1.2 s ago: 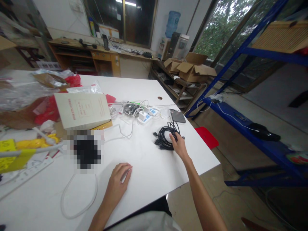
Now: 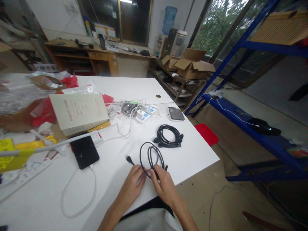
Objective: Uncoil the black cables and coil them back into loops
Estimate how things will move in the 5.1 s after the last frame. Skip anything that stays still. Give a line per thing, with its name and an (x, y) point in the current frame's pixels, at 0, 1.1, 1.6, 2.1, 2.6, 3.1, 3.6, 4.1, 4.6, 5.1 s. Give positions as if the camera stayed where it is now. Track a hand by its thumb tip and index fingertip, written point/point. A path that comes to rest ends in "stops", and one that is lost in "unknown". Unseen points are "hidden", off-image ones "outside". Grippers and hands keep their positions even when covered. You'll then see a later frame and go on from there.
black cable: (151, 160) (170, 150) (161, 165) (164, 166) (145, 168) (138, 172) (144, 173) (143, 171) (143, 172) (142, 160)
left hand: (145, 174)/(150, 171) (124, 167)/(127, 166) unknown
right hand: (152, 172)/(152, 177) (218, 157)/(210, 165) (269, 171)/(253, 178) (246, 165)/(234, 172) (161, 160)/(152, 166) (142, 175)/(143, 184) (133, 197)/(141, 192) (144, 188)/(142, 187) (142, 196)/(139, 192) (147, 177)/(142, 175)

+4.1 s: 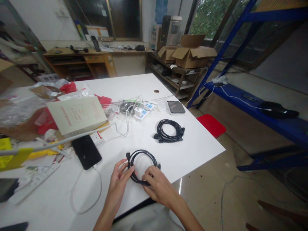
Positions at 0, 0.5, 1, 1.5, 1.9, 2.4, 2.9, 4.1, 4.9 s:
black cable: (143, 167) (143, 169) (142, 158) (143, 157) (143, 157) (138, 152) stops
black cable: hidden hidden hidden hidden hidden (169, 130) (183, 121) (147, 169) (170, 161)
left hand: (133, 167)/(127, 160) (134, 169)/(129, 161) (130, 169)/(120, 159) (137, 172)/(140, 165) (137, 171)/(137, 166) (137, 168)/(136, 161) (135, 167)/(135, 159) (140, 171)/(148, 166) (92, 171)/(103, 164)
right hand: (145, 184)/(142, 183) (143, 192)/(139, 188) (147, 174)/(143, 172) (149, 171)/(143, 169) (148, 173)/(148, 169) (167, 137)/(168, 135) (188, 119)/(187, 127) (155, 183)/(151, 183) (283, 176)/(267, 184)

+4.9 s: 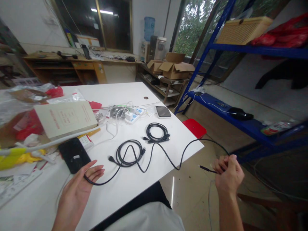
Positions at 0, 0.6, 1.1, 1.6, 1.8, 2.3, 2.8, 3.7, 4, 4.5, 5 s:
black cable: (156, 154) (155, 158) (122, 181) (131, 172) (133, 168) (130, 155) (127, 147) (132, 133) (132, 133) (132, 133) hidden
black cable: hidden hidden hidden hidden hidden hidden hidden (157, 132) (162, 133) (170, 132) (186, 123)
left hand: (85, 168)/(94, 163) (94, 169)/(102, 165) (112, 180)/(118, 173) (117, 173)/(123, 169) (119, 169)/(124, 166) (123, 156)/(115, 147) (117, 155)/(115, 146) (124, 165)/(126, 157) (131, 158)/(133, 151) (136, 155)/(137, 148) (133, 161)/(135, 150)
right hand: (232, 154)/(226, 163) (223, 153)/(216, 162) (133, 190)/(134, 194) (127, 200)/(131, 190) (139, 186)/(137, 186) (135, 169)/(137, 167) (131, 168)/(133, 156) (154, 142)/(156, 139) (156, 142)/(160, 141) (166, 137)/(167, 138) (196, 125)/(194, 131)

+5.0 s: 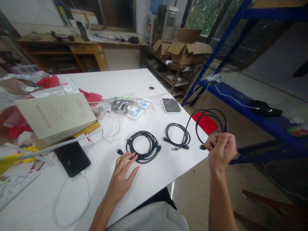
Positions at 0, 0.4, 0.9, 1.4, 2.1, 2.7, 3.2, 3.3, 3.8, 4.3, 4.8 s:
black cable: (207, 127) (188, 145) (170, 154) (159, 168) (156, 168) (131, 180) (132, 180) (132, 181) (130, 177) (123, 179) (128, 179)
left hand: (136, 167)/(138, 156) (161, 192)/(166, 177) (151, 201)/(157, 200) (83, 198)/(87, 189) (84, 190)/(87, 185) (114, 178)/(125, 168) (121, 174)/(130, 164) (123, 174)/(131, 164) (118, 171)/(127, 171) (100, 175)/(111, 188) (104, 172)/(112, 191)
right hand: (224, 133)/(217, 139) (221, 152)/(208, 159) (192, 164)/(179, 165) (234, 164)/(218, 159) (226, 172)/(212, 168) (131, 212)/(124, 203) (143, 202)/(127, 198) (144, 203)/(128, 200) (138, 198)/(136, 187) (152, 169)/(149, 164) (149, 157)/(142, 154)

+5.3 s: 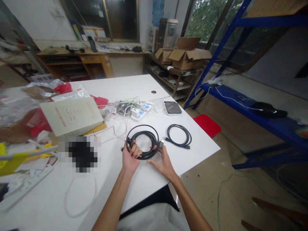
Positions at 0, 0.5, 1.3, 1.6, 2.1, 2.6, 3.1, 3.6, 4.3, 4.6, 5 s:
black cable: (179, 135) (179, 135) (179, 135) (179, 135) (179, 135) (179, 135) (179, 135) (178, 135) (186, 138) (185, 145) (152, 171)
left hand: (127, 140)/(134, 143) (130, 139)/(132, 138) (144, 161)/(140, 148) (143, 156)/(143, 152) (147, 159)/(143, 150) (143, 155)/(143, 151) (141, 158)/(145, 151) (129, 169)/(131, 162) (129, 167)/(130, 163) (128, 168)/(130, 167) (139, 185)/(141, 175)
right hand: (148, 161)/(155, 145) (154, 147)/(157, 141) (154, 147)/(155, 144) (154, 147)/(154, 146) (152, 148)/(155, 138) (153, 147)/(155, 138) (155, 147)/(158, 139) (171, 144)/(175, 139) (178, 144)/(180, 147) (183, 151)/(181, 156) (158, 174)/(152, 178)

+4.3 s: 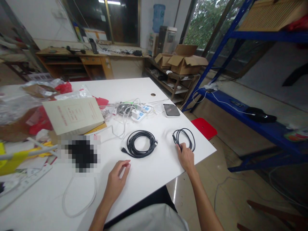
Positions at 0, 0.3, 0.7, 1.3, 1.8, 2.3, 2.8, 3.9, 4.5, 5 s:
black cable: (184, 140) (183, 147) (150, 174) (139, 175) (155, 170) (162, 175) (162, 177) (132, 184) (131, 186) (139, 170)
left hand: (129, 166)/(130, 162) (129, 167)/(130, 167) (140, 182)/(142, 173) (135, 187)/(131, 170) (119, 189)/(117, 171) unknown
right hand: (176, 145)/(179, 148) (182, 151)/(180, 156) (159, 172)/(152, 176) (159, 172)/(150, 171) (214, 159)/(204, 159) (277, 174)/(260, 171) (283, 176)/(261, 170) (157, 189)/(158, 196) (130, 219)/(133, 214) (145, 195)/(146, 184)

